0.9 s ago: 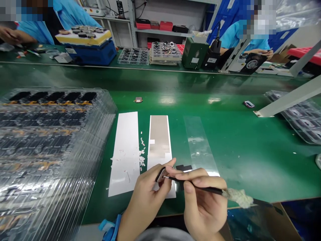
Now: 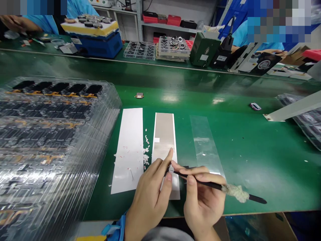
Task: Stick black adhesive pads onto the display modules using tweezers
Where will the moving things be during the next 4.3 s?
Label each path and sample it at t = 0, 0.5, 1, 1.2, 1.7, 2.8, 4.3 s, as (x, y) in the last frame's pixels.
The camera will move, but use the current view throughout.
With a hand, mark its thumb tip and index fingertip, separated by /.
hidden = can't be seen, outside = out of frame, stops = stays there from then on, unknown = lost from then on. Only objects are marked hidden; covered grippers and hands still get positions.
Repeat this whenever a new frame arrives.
black tweezers with wrapped grip: (218, 187) (217, 183) (217, 185) (217, 186) (217, 187) (215, 186) (199, 187)
small display module with flex cable: (169, 169) (169, 168) (169, 168) (170, 167) (170, 166) (168, 168) (172, 186)
left hand: (168, 172)/(174, 150) (168, 171)/(173, 148) (168, 171)/(174, 148) (168, 172)/(174, 148) (168, 171)/(173, 147) (168, 173)/(174, 149) (172, 173)/(180, 158)
right hand: (191, 176)/(199, 181) (192, 174)/(197, 178) (191, 175)/(196, 179) (191, 176)/(197, 180) (190, 176)/(196, 179) (189, 176)/(194, 180) (177, 183)/(179, 184)

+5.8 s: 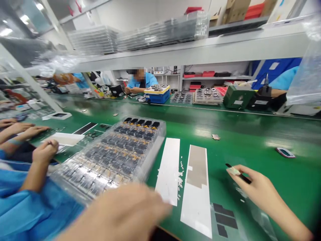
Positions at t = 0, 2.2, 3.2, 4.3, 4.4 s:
black tweezers with wrapped grip: (239, 174) (190, 206) (186, 175) (196, 175) (196, 176)
small display module with flex cable: (127, 120) (177, 193) (193, 215) (179, 195) (178, 195)
right hand: (228, 172)/(229, 174) (190, 182)/(188, 181) (188, 177)/(186, 177) (180, 178)/(182, 187) (180, 178)/(184, 187)

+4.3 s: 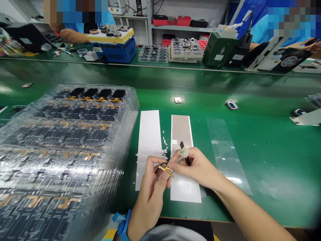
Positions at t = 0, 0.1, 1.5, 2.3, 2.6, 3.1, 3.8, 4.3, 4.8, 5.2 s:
black tweezers with wrapped grip: (186, 155) (186, 156) (185, 153) (214, 149) (213, 149) (237, 174) (240, 177) (232, 179) (232, 178) (229, 179)
small display module with flex cable: (165, 171) (164, 171) (163, 171) (189, 176) (189, 176) (182, 169) stops
left hand: (164, 167)/(165, 169) (165, 167)/(164, 169) (161, 164)/(163, 170) (187, 179)/(195, 173) (186, 179)/(195, 173) (178, 162)/(179, 164) (181, 162)/(182, 167) (178, 163)/(181, 167) (180, 163)/(182, 167) (181, 163)/(178, 167)
right hand: (166, 166)/(169, 172) (166, 165)/(171, 172) (167, 164)/(171, 170) (199, 148)/(201, 152) (198, 148)/(200, 152) (217, 167)/(219, 169) (221, 169)/(222, 172) (209, 171)/(214, 174) (209, 171)/(213, 174) (207, 171)/(209, 174)

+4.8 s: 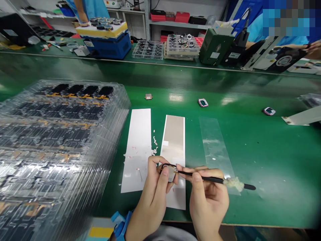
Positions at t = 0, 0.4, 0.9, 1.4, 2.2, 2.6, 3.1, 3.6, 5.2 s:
black tweezers with wrapped grip: (217, 180) (214, 181) (248, 184) (239, 194) (252, 193) (264, 215) (245, 211) (239, 206) (238, 205)
small display module with flex cable: (169, 173) (168, 173) (195, 186) (208, 195) (205, 192) (203, 193) (195, 184) (195, 179) (194, 179)
left hand: (166, 164)/(169, 168) (166, 164)/(165, 168) (186, 182)/(189, 187) (198, 194)/(198, 200) (196, 190)/(200, 190) (195, 186)/(205, 176) (188, 181)/(196, 158) (187, 179)/(193, 154) (186, 180)/(192, 154)
right hand: (195, 173)/(198, 175) (193, 173)/(195, 175) (224, 177)/(229, 178) (214, 191)/(212, 193) (229, 188)/(234, 190) (230, 199)/(246, 208) (216, 191)/(229, 200) (209, 188)/(222, 196) (208, 187)/(219, 194)

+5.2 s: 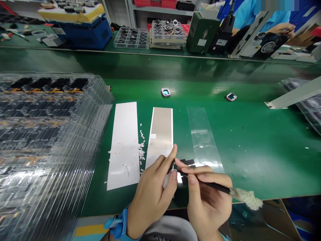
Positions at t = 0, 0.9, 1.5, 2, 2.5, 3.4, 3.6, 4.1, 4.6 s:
black tweezers with wrapped grip: (218, 187) (228, 171) (192, 85) (184, 106) (190, 135) (163, 192) (158, 193) (158, 188) (149, 147)
small display module with flex cable: (172, 167) (182, 101) (184, 88) (159, 85) stops
small display module with flex cable: (22, 84) (22, 84) (22, 84) (18, 84) (2, 75) (144, 166) (144, 166) (146, 167) (156, 184)
right hand: (192, 174)/(201, 179) (196, 166)/(190, 167) (185, 90)/(189, 93) (178, 110)/(185, 114) (178, 137)/(186, 143) (156, 164)/(152, 164) (158, 164)/(151, 159) (159, 158)/(153, 161) (152, 149)/(146, 149)

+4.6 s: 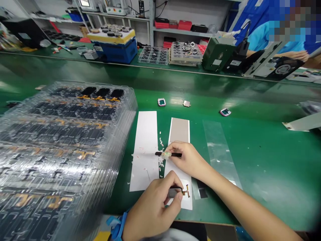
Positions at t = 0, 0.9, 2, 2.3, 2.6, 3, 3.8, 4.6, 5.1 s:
black tweezers with wrapped grip: (169, 155) (189, 160) (191, 168) (191, 169) (191, 165) (194, 150) (201, 151) (241, 183) (230, 183)
small display module with flex cable: (176, 193) (166, 176) (166, 176) (166, 176) (166, 176) (167, 174) (184, 184) (176, 173) (179, 176)
white backing sheet with beige stickers: (179, 159) (179, 159) (179, 159) (179, 159) (179, 159) (179, 159) (178, 156) (177, 150) (177, 150)
left hand: (179, 192)/(182, 195) (169, 172)/(167, 175) (168, 172)/(168, 175) (169, 173)/(168, 175) (171, 174)/(168, 175) (168, 170)/(166, 174) (181, 184)/(189, 174) (178, 166)/(179, 169) (175, 166)/(179, 173)
right hand: (171, 157)/(166, 157) (170, 174)/(172, 182) (171, 173)/(180, 182) (171, 173)/(177, 180) (171, 172)/(174, 180) (187, 156)/(183, 166) (187, 151)/(190, 154) (219, 176)/(224, 179) (207, 175)/(211, 179)

